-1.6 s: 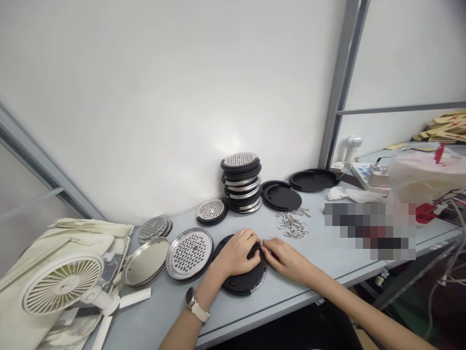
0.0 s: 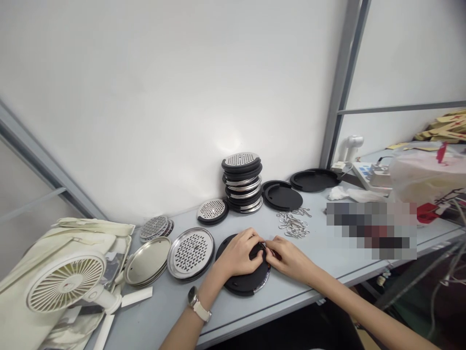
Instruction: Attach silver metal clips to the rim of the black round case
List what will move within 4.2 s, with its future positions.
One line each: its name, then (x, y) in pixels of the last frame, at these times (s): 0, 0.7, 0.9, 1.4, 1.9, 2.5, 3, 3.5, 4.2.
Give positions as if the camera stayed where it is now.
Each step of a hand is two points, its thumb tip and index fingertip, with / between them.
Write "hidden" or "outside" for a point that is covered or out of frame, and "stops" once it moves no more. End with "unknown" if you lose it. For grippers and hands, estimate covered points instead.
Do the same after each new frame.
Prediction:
right hand: (267, 251)/(272, 260) (267, 250)/(274, 259) (267, 247)/(270, 257) (265, 250)/(275, 259) (266, 251)/(274, 260) (268, 250)/(275, 259) (269, 246)/(276, 256) (268, 240)/(272, 249) (266, 247)/(266, 256)

